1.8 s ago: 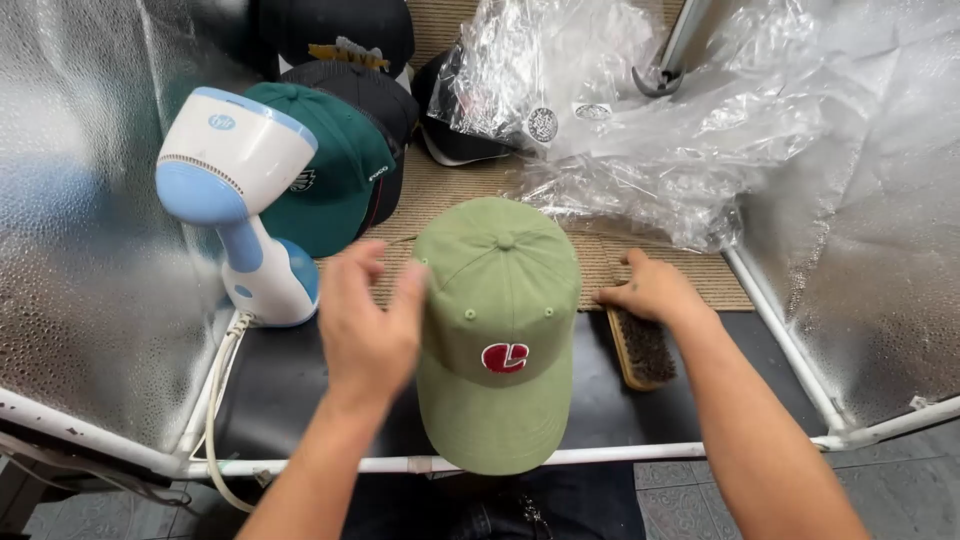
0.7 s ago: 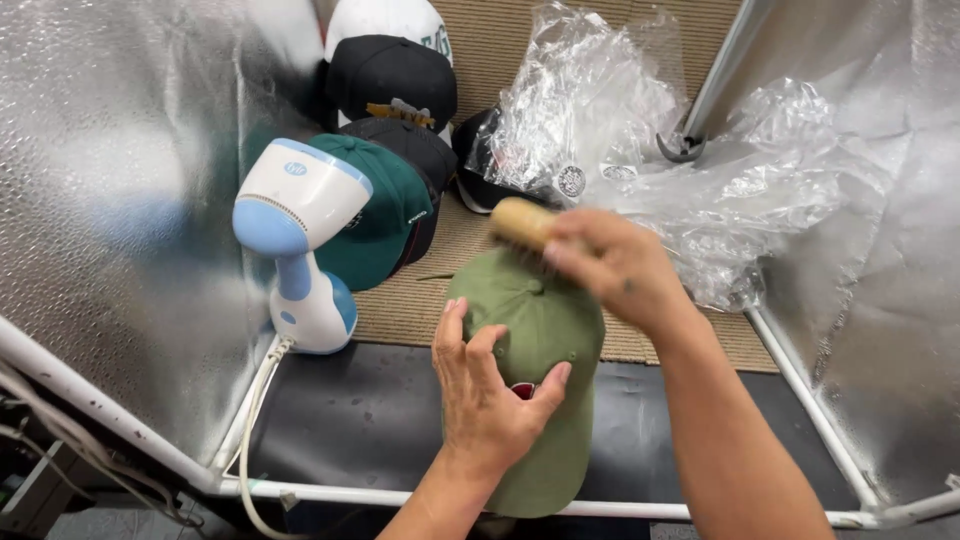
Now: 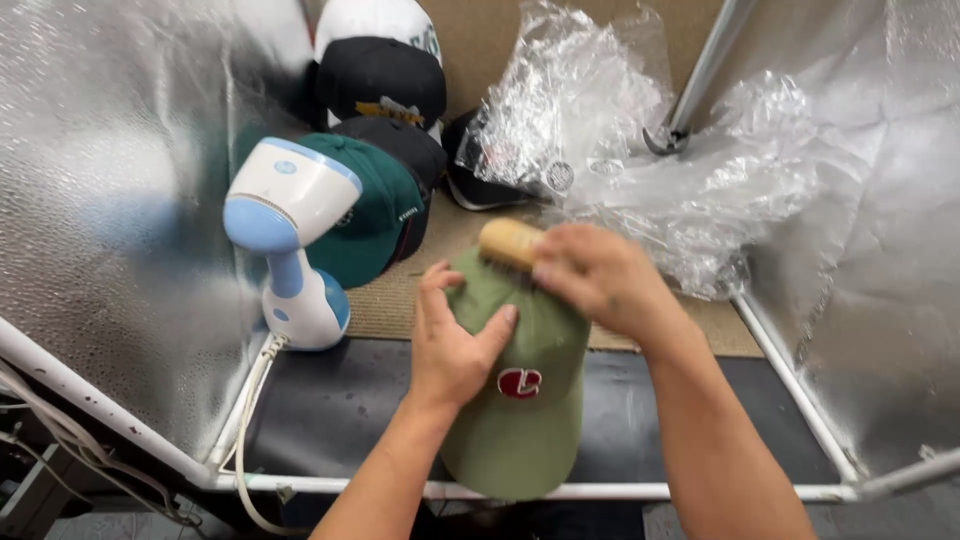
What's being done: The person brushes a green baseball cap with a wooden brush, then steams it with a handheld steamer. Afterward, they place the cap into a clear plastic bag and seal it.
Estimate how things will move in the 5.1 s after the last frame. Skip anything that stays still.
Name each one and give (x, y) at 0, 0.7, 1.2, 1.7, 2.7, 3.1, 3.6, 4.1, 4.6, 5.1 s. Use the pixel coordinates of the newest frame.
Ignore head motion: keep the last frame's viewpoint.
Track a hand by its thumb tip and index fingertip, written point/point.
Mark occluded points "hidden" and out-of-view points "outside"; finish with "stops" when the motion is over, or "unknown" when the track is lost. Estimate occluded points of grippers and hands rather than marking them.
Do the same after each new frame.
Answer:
wooden brush: (522, 247) (555, 219) (539, 252) (598, 321) (593, 311) (630, 331) (559, 285) (582, 257) (523, 239) (538, 262)
left hand: (513, 312)/(456, 277) (492, 314)/(421, 267) (486, 322)/(420, 276) (486, 315)/(450, 273) (486, 314)/(453, 272) (492, 313)/(457, 275) (546, 321)/(545, 278) (577, 276)/(558, 263) (517, 270)/(506, 256) (534, 291)/(517, 272)
right hand: (540, 271)/(539, 244) (562, 227)/(567, 215) (558, 269)/(556, 258) (615, 333)/(620, 301) (598, 306)/(591, 303) (634, 355)/(645, 339) (579, 351)/(602, 324) (522, 384)/(566, 350) stops

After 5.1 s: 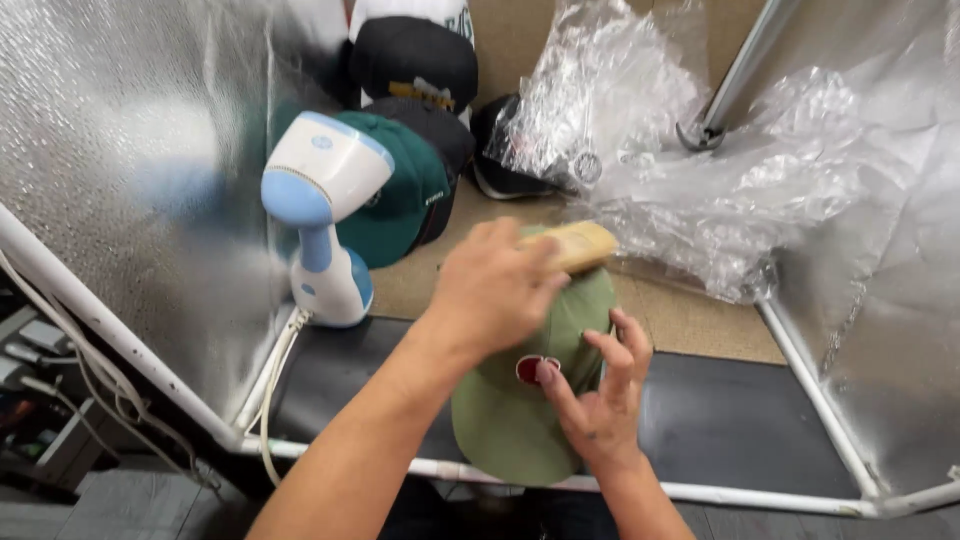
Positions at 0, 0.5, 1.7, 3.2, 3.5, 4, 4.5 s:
green baseball cap: (528, 366) (539, 360) (543, 352) (531, 351) (533, 366) (533, 362) (524, 359)
wooden brush: (567, 249) (528, 279) (573, 306) (428, 269) (516, 293) (505, 272) (523, 274)
left hand: (561, 277)/(545, 258) (520, 326)/(516, 280) (568, 351)/(574, 310) (430, 286)/(399, 265) (502, 342)/(489, 272) (532, 335)/(470, 278) (459, 252)/(466, 234)
right hand: (548, 368)/(588, 338) (555, 220)/(549, 212) (569, 239)/(548, 221) (555, 224)/(542, 231) (542, 303)/(572, 246) (520, 300)/(519, 263) (574, 275)/(574, 244)

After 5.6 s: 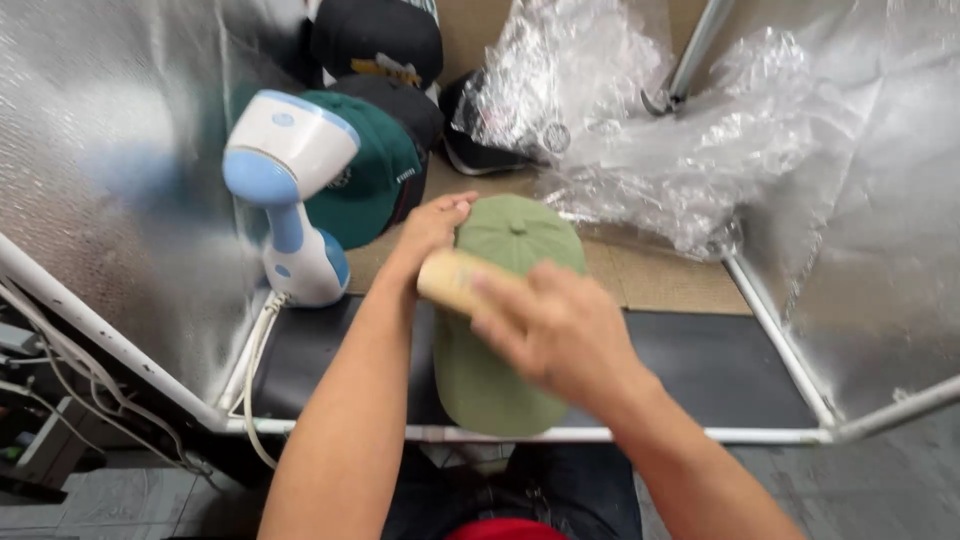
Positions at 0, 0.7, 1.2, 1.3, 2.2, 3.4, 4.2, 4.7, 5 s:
wooden brush: (477, 289) (609, 311) (515, 396) (609, 365) (437, 410) (498, 296) (533, 311) (528, 335) (625, 287)
left hand: (469, 205)/(476, 197) (471, 203)/(480, 197) (466, 205)/(484, 202) (466, 205)/(484, 202) (467, 205)/(486, 200) (470, 204)/(483, 196) (484, 349)/(450, 313) (468, 347)/(444, 313) (466, 346)/(443, 317)
right hand: (480, 318)/(481, 278) (615, 345)/(631, 310) (533, 431)/(528, 390) (615, 404)/(622, 357) (444, 440)/(446, 382) (512, 330)/(523, 277) (534, 350)/(551, 298) (542, 380)/(551, 325) (623, 323)/(646, 286)

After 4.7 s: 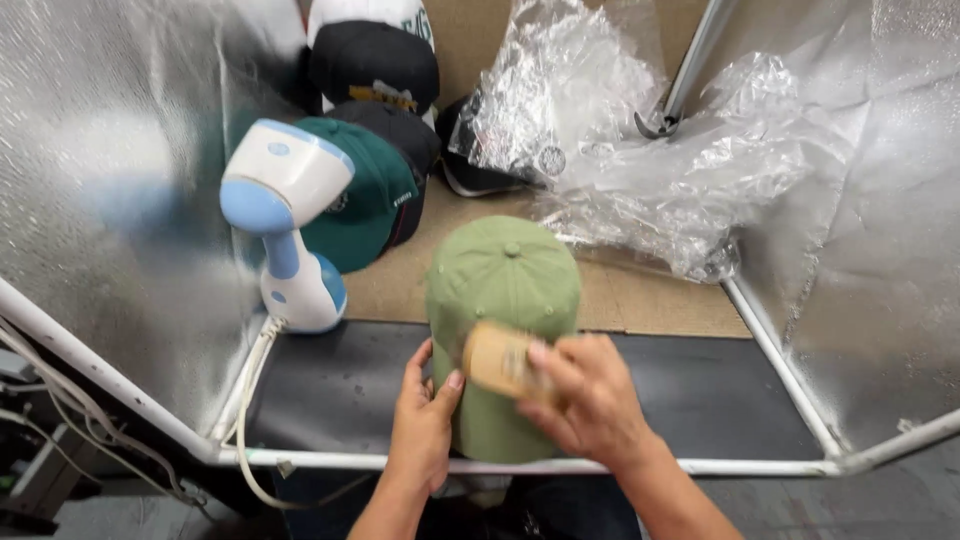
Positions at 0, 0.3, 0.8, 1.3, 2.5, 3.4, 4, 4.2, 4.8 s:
wooden brush: (513, 364) (611, 315) (538, 211) (554, 218) (553, 231) (461, 212) (414, 302) (406, 317) (572, 321)
left hand: (456, 375)/(433, 340) (454, 374)/(433, 344) (452, 377)/(429, 345) (453, 379)/(429, 346) (453, 377)/(430, 348) (462, 222)/(446, 215) (419, 340)/(389, 316) (408, 330)/(394, 325) (540, 340)/(532, 298)
right hand: (528, 411)/(535, 355) (610, 351)/(633, 313) (552, 225)/(568, 206) (568, 211)/(571, 221) (568, 219)/(564, 231) (544, 300)/(556, 256) (572, 273)/(555, 263) (570, 275)/(554, 264) (628, 338)/(597, 297)

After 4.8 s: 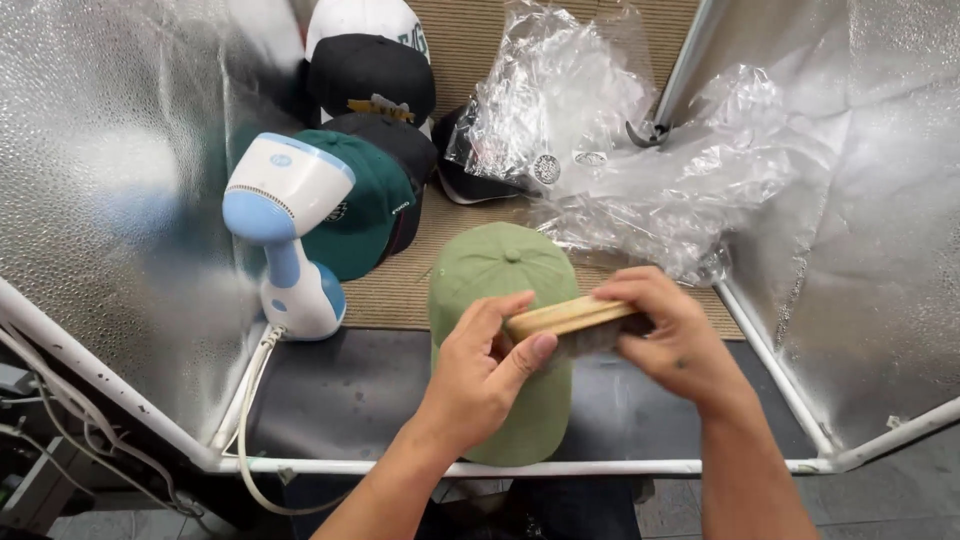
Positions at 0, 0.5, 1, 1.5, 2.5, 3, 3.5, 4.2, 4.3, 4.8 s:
green baseball cap: (502, 337) (502, 337) (502, 337) (506, 327) (545, 321) (524, 313) (515, 313) stops
wooden brush: (573, 322) (646, 300) (651, 293) stops
white and blue handheld steamer: (285, 237) (288, 236) (311, 226) (373, 178) (427, 296) (367, 235) (375, 191) (425, 146) (418, 145) (457, 142)
left hand: (544, 340)/(535, 300) (305, 273)/(245, 269) (327, 229)/(276, 210) (405, 180)/(384, 155) (455, 306)/(457, 284) (381, 246)/(375, 210) (400, 204)/(391, 190) (434, 165)/(439, 173) (428, 165)/(428, 177) (485, 171)/(484, 182)
right hand: (627, 338)/(597, 299) (656, 295)/(664, 298) (529, 324)/(569, 262) (528, 308)/(570, 243) (565, 252)/(557, 224) (565, 249)/(551, 220) (525, 245)/(539, 200) (524, 262)/(554, 201) (524, 263)/(552, 202) (521, 260)/(552, 190)

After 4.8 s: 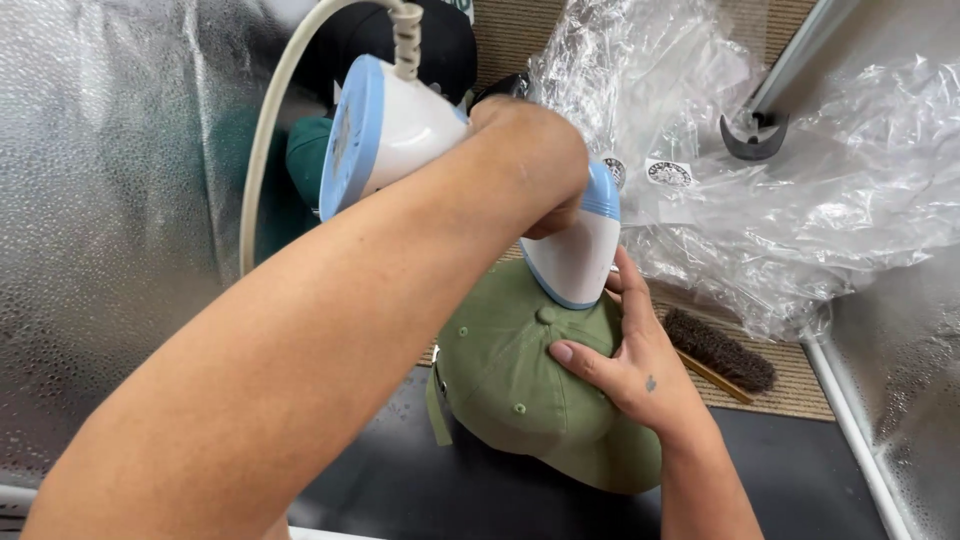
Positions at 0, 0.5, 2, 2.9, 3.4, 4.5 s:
white and blue handheld steamer: (487, 172) (459, 173) (467, 173) (364, 262) (346, 377) (369, 290)
left hand: (524, 218)/(521, 222) (487, 211)/(492, 206) (476, 208)/(472, 194) (413, 261)/(411, 238) (350, 394)/(353, 336) (367, 298)/(364, 260)
right hand: (560, 347)/(614, 238) (558, 348)/(621, 242) (557, 352)/(629, 247) (558, 347)/(619, 244) (560, 351)/(609, 250) (557, 358)/(603, 254)

